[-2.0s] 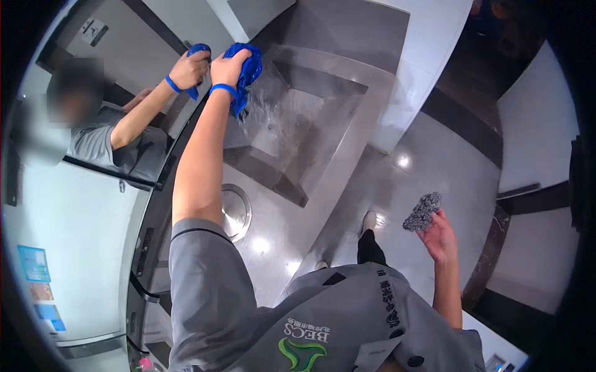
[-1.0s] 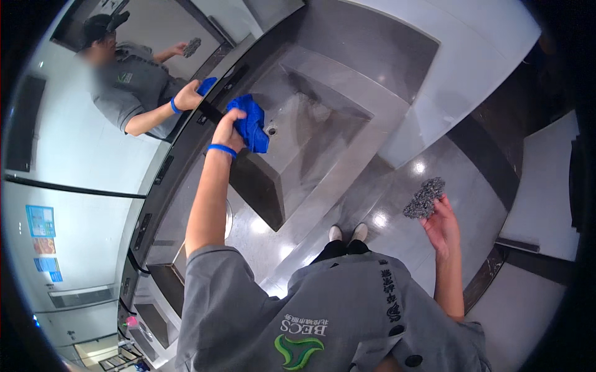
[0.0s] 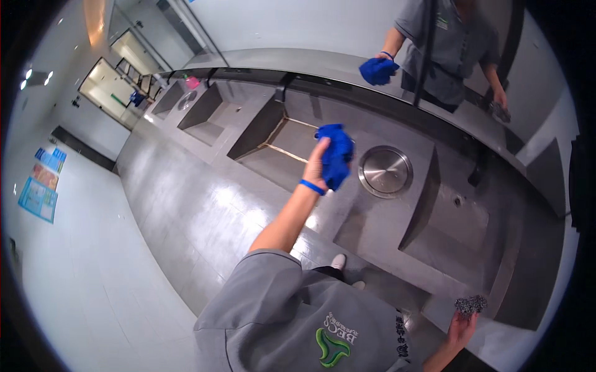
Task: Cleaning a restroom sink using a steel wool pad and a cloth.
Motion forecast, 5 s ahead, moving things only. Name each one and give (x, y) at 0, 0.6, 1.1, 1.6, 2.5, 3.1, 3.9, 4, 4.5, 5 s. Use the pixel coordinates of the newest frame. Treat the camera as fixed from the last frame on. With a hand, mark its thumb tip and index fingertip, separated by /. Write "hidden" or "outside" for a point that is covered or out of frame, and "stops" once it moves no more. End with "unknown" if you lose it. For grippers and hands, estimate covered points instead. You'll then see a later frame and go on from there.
blue cloth: (335, 154) (207, 129) (202, 116) (215, 102) (211, 108) (215, 108) (452, 187) (455, 185) (452, 197) (498, 225)
steel wool pad: (470, 305) (444, 281) (409, 226) (365, 232) (282, 182) (321, 263) (444, 317) (461, 313) (507, 280) (510, 279)
left hand: (325, 139)/(343, 141) (199, 122)/(208, 120) (196, 109)/(196, 110) (216, 104)/(210, 97) (208, 102)/(216, 102) (211, 97)/(220, 97) (468, 168)/(470, 179) (466, 170)/(466, 181) (461, 192)/(457, 187) (490, 219)/(478, 217)
right hand: (472, 315)/(475, 307) (447, 287)/(448, 279) (410, 231)/(413, 224) (360, 231)/(367, 228) (273, 175)/(282, 174) (317, 269)/(326, 267) (451, 320)/(455, 318) (463, 317)/(467, 316) (504, 280)/(513, 274) (501, 215)/(504, 213)

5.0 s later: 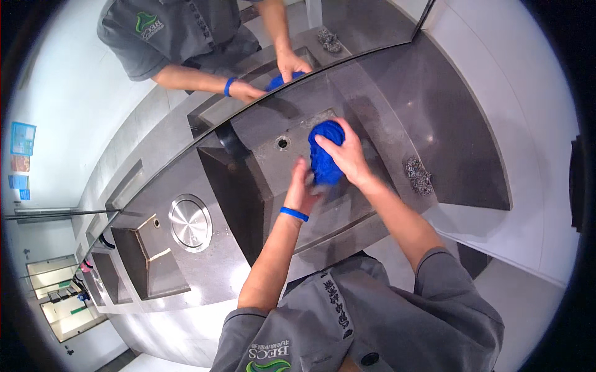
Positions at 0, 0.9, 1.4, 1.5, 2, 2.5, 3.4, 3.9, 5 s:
blue cloth: (326, 153) (293, 110) (269, 119) (278, 119) (258, 221) (217, 185) (198, 172) (202, 169) (219, 267)
steel wool pad: (418, 176) (418, 176) (418, 176) (418, 176) (418, 176) (418, 176) (418, 176) (418, 176) (369, 179)
left hand: (307, 160)/(304, 156) (282, 86)/(278, 85) (253, 101)/(248, 102) (259, 103)/(253, 107) (240, 214)/(256, 207) (214, 174)/(209, 173) (200, 162)/(198, 151) (202, 162)/(198, 150) (203, 272)/(205, 274)
right hand: (318, 141)/(324, 127) (277, 84)/(269, 90) (251, 89)/(243, 98) (262, 93)/(254, 100) (254, 245)/(251, 234) (216, 168)/(215, 172) (189, 147)/(183, 151) (190, 144)/(185, 150) (373, 176)/(377, 165)

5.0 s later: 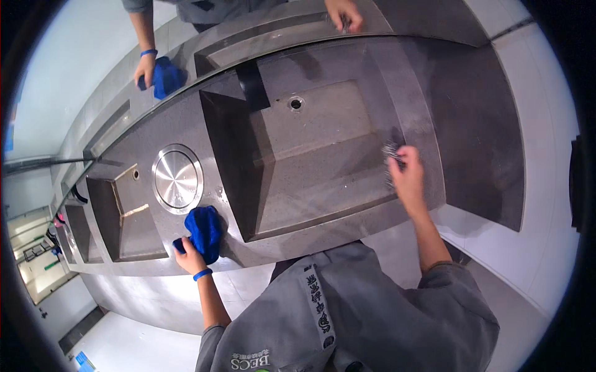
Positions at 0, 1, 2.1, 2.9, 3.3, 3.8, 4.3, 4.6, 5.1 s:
blue cloth: (202, 232) (213, 229) (213, 225) (212, 229) (210, 229) (211, 229) (211, 220) (212, 223) (218, 213)
steel wool pad: (393, 163) (284, 113) hidden (362, 87) (267, 157) (366, 68) (392, 175) (319, 207) (394, 110)
left hand: (184, 237)/(186, 239) (195, 237)/(194, 239) (194, 236)/(192, 239) (193, 239)/(191, 240) (192, 237)/(191, 240) (192, 238)/(188, 240) (192, 229)/(188, 231) (193, 230)/(189, 231) (208, 222)/(201, 224)
right hand: (394, 160)/(401, 150) (291, 126)/(284, 125) (317, 96)/(315, 89) (358, 94)/(356, 87) (280, 157)/(274, 152) (370, 86)/(371, 83) (391, 183)/(388, 178) (342, 204)/(327, 200) (400, 114)/(396, 109)

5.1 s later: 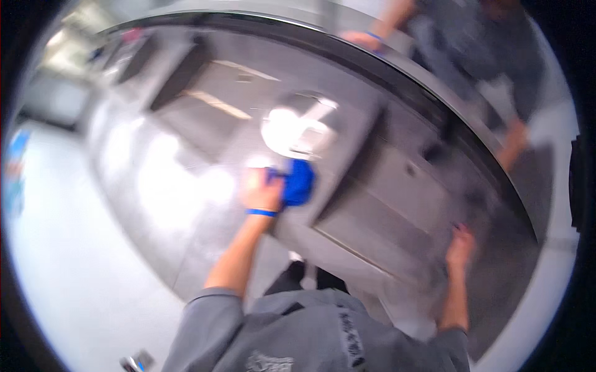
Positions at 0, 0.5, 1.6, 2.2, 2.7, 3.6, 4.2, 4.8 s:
blue cloth: (294, 182) (310, 176) (157, 287) (118, 188) (128, 160) (103, 130) (110, 81) (119, 71)
steel wool pad: (456, 230) (443, 224) (251, 146) (221, 116) (264, 136) (148, 56) (137, 29) (140, 22)
left hand: (279, 180)/(270, 175) (288, 173)/(277, 170) (149, 289)/(150, 278) (110, 196)/(119, 186) (121, 159)/(129, 155) (104, 119)/(108, 116) (108, 81)/(113, 78) (116, 79)/(112, 73)
right hand: (458, 235)/(458, 230) (445, 205)/(444, 200) (249, 137)/(247, 124) (221, 107)/(223, 100) (267, 128)/(272, 121) (146, 53)/(153, 44) (137, 25)/(140, 20) (139, 18)/(142, 13)

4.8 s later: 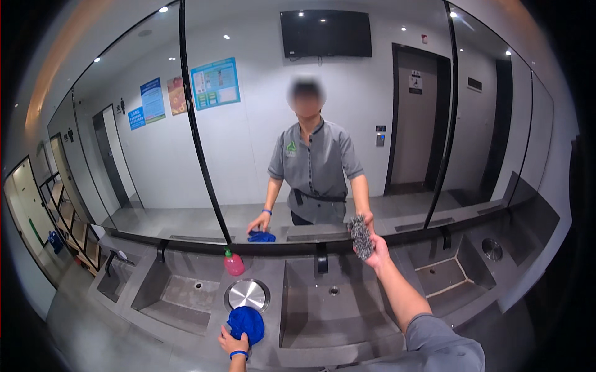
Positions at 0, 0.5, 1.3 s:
steel wool pad: (363, 243) (374, 280) hidden
large mirror panel: (321, 116) (322, 119) (321, 370)
left hand: (245, 337)/(220, 327) (243, 325)/(229, 309) unknown
right hand: (368, 236)/(361, 230) (379, 271)/(374, 260) outside/(514, 345)

